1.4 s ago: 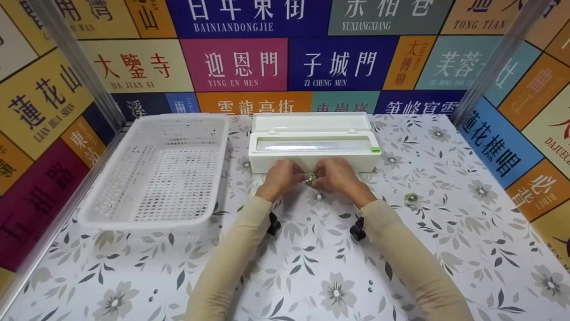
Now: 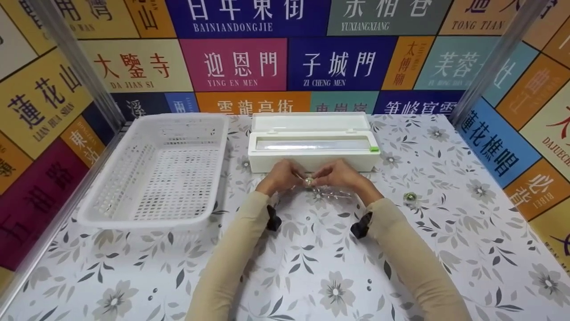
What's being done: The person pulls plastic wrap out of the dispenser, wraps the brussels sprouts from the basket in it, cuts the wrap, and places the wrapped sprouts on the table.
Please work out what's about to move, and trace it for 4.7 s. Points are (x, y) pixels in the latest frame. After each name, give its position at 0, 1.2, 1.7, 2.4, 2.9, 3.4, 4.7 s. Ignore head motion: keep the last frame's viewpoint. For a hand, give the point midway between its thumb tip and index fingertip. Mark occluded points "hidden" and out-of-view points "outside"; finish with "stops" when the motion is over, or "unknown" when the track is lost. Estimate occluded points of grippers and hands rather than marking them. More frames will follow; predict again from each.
right hand: (318, 177) (320, 178) (323, 179) (310, 189) (314, 178) stops

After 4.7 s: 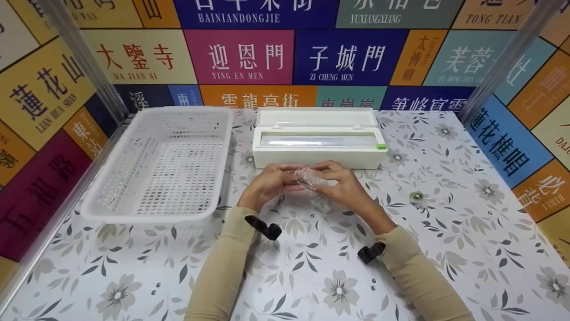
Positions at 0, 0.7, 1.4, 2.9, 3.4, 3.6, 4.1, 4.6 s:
right hand: (316, 176) (317, 178) (315, 174) (330, 176) (316, 172) stops

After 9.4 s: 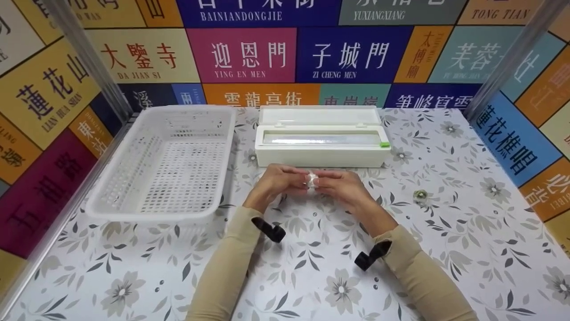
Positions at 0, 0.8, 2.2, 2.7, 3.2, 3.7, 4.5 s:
brussels sprout with clear plastic wrap: (311, 181) (313, 177) (315, 179) (334, 174) (356, 173) (388, 167) (425, 202)
left hand: (314, 171) (316, 170) (318, 171) (333, 167) (356, 167) (390, 161) (428, 197)
right hand: (320, 172) (321, 172) (322, 172) (342, 167) (366, 165) (397, 161) (435, 199)

